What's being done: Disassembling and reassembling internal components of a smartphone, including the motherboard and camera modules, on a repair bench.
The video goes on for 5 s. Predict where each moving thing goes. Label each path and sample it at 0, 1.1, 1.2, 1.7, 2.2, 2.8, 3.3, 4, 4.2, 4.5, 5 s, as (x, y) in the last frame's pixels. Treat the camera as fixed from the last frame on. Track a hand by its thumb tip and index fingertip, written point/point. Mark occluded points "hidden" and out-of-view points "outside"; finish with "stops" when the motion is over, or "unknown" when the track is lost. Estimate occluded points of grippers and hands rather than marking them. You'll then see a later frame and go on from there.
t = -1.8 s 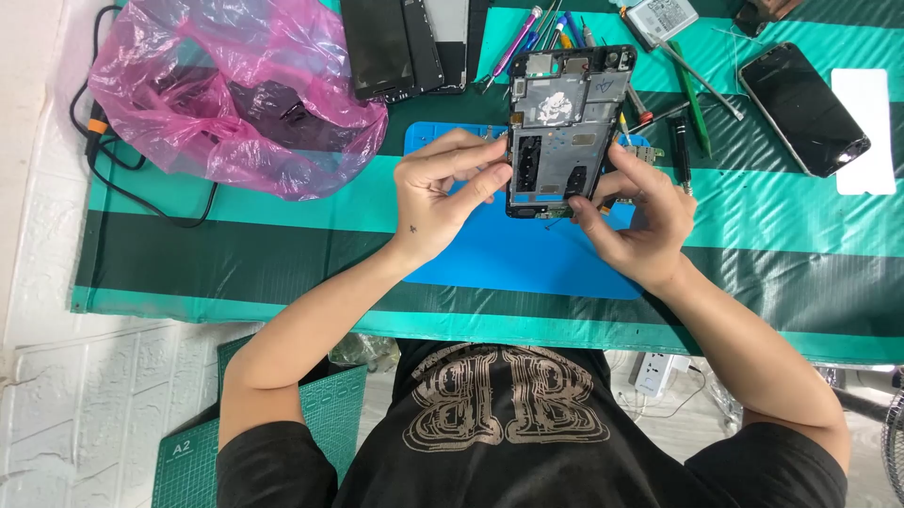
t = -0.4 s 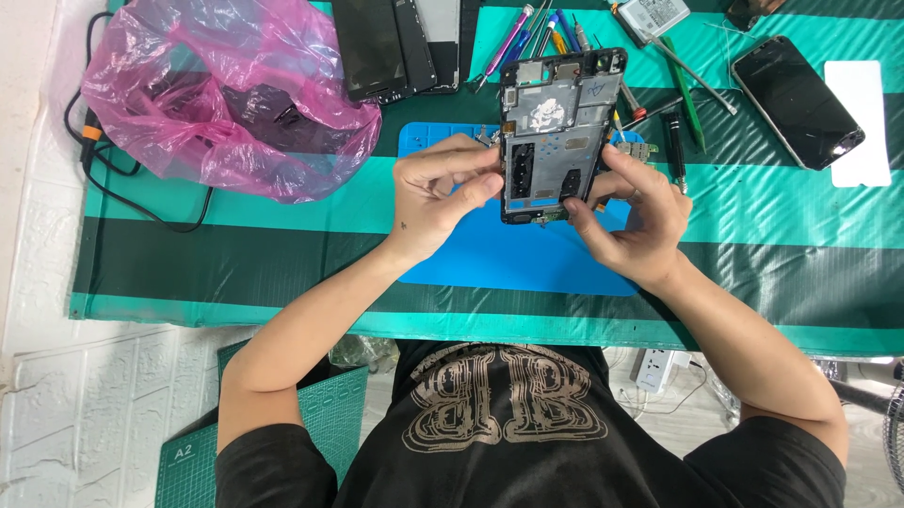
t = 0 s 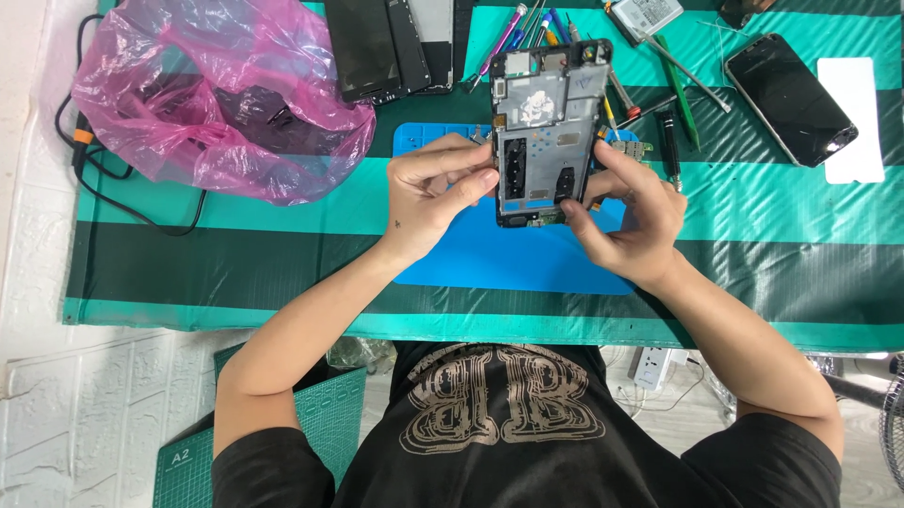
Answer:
opened smartphone chassis: (547, 135) (540, 129) (540, 129) (539, 132) (540, 131) (541, 129) (532, 128) (532, 122) (533, 124) (534, 124) (529, 118)
left hand: (496, 176)/(491, 145) (488, 169)/(484, 138) (488, 171)/(485, 140) (487, 167)/(485, 138) (488, 168)/(485, 136) (488, 170)/(486, 137) (481, 162)/(479, 126) (482, 160)/(478, 122) (486, 164)/(482, 125) (487, 163)/(483, 124) (490, 153)/(480, 106)
right hand: (572, 201)/(604, 145) (544, 223)/(597, 134) (544, 224)/(595, 133) (547, 223)/(596, 136) (544, 225)/(594, 136) (540, 225)/(593, 132) (555, 221)/(588, 133) (572, 211)/(587, 124) (573, 207)/(589, 121) (570, 207)/(588, 121) (568, 203)/(578, 116)

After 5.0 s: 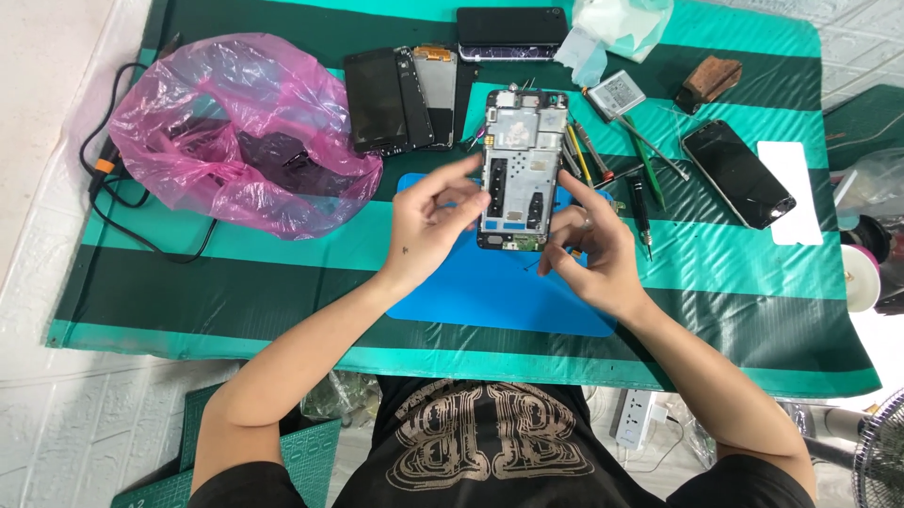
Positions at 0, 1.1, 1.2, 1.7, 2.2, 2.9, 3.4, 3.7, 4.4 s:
opened smartphone chassis: (521, 172) (476, 225) (472, 237) (455, 247) (464, 255) (467, 282) (476, 283) stops
black precision screwdriver: (640, 212) (649, 222) (649, 216) (662, 182) (591, 210) (573, 223) (555, 212) (541, 180) (426, 145)
left hand: (488, 199)/(480, 160) (466, 211)/(464, 168) (468, 220)/(468, 160) (450, 248)/(457, 184) (463, 236)/(436, 204) (456, 265)/(410, 248) (394, 195)/(399, 197) (396, 211)/(401, 184) (405, 236)/(404, 188)
right hand: (555, 246)/(563, 172) (646, 215)/(652, 197) (641, 216)/(648, 184) (657, 195)/(648, 144) (574, 216)/(590, 185) (548, 221)/(553, 192) (544, 222)/(556, 176) (532, 189)/(570, 126) (417, 152)/(424, 94)

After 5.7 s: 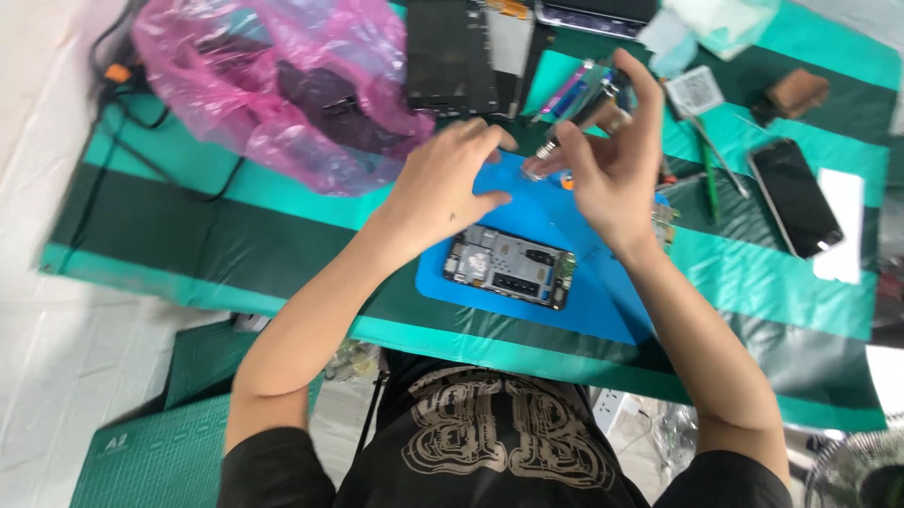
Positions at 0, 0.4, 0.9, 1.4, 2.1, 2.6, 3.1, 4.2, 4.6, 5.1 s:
black precision screwdriver: (576, 124) (687, 186) (686, 191) (691, 196) (690, 230) (694, 245) (693, 237) (683, 238) (707, 215) (764, 212)
left hand: (506, 199)/(508, 151) (600, 255)/(619, 224) (599, 269)/(613, 247) (597, 241)/(607, 245) (591, 234)/(595, 249) (591, 232)/(598, 244) (593, 232)/(597, 248) (590, 232)/(595, 245) (583, 211)/(606, 228) (541, 295)/(582, 235)
right hand: (560, 122)/(613, 57) (678, 187)/(738, 140) (669, 195)/(741, 144) (670, 200)/(754, 155) (656, 239)/(767, 216) (666, 247)/(768, 241) (660, 241)/(766, 226) (640, 237)/(745, 230) (680, 210)/(776, 195) (733, 204)/(853, 189)

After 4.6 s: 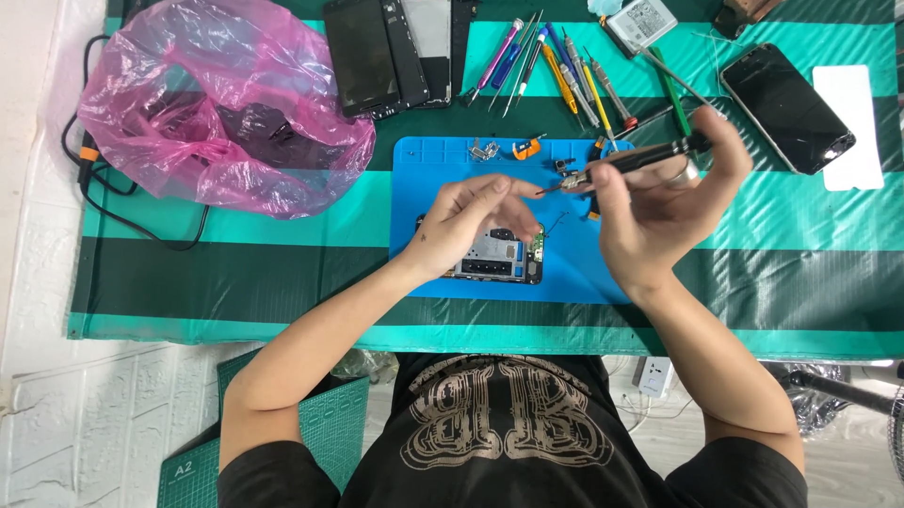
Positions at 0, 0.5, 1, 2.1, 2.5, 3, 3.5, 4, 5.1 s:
opened smartphone chassis: (486, 253) (489, 239) (482, 196) (471, 192) stops
black precision screwdriver: (631, 161) (691, 144) (561, 184) (540, 195) stops
left hand: (505, 185)/(542, 196) (512, 274)/(538, 205) (514, 224)/(512, 182) (510, 220)/(510, 215) stops
right hand: (605, 162)/(695, 123) (660, 143)/(777, 96) (531, 203)/(567, 153) (530, 203)/(530, 170) (529, 201)/(529, 170) (527, 203)/(527, 174) (523, 205)/(524, 179) stops

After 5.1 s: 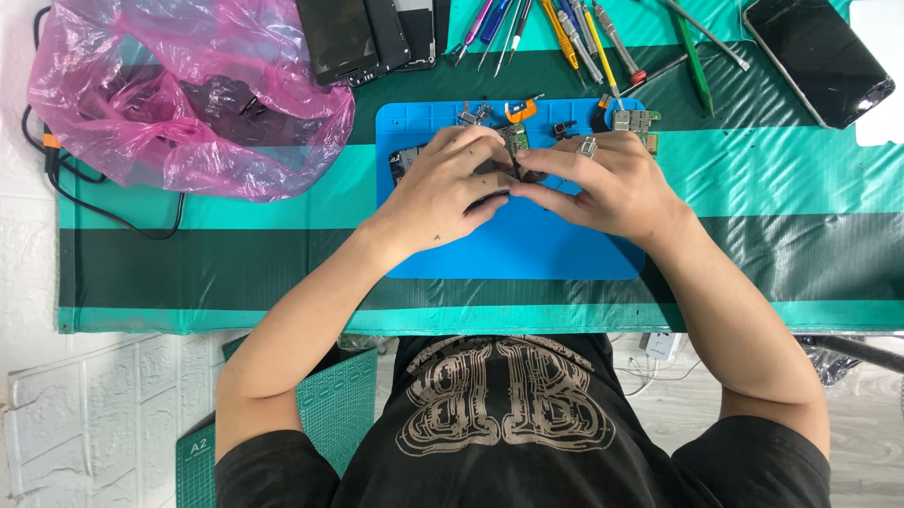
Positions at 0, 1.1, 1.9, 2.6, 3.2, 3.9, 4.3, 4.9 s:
right hand: (521, 181)/(514, 152) (525, 172)/(514, 142) (538, 163)/(516, 147) (523, 166)/(520, 139) (515, 179)/(504, 163) (521, 179)/(504, 169) (522, 180)/(512, 166) (507, 189)/(500, 180)

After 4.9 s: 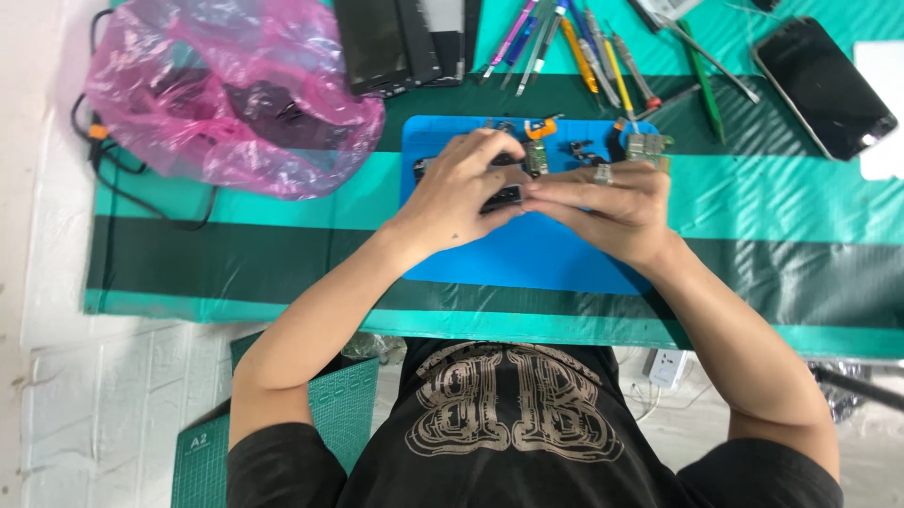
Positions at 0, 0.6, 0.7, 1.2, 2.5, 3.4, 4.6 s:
opened smartphone chassis: (483, 178) (489, 197) stops
black precision screwdriver: hidden (595, 160) (595, 158) (581, 153) (597, 154) (631, 183) (589, 206)
left hand: (520, 204)/(515, 190) (516, 228)/(527, 192) (515, 224)/(522, 181) (408, 124)/(419, 133) (525, 195)/(524, 177) (542, 224)/(536, 213) (537, 206)/(541, 218)
right hand: (528, 198)/(523, 188) (575, 161)/(597, 136) (579, 150)/(600, 123) (566, 142)/(582, 118) (588, 136)/(615, 107) (638, 175)/(704, 140) (566, 205)/(611, 183)

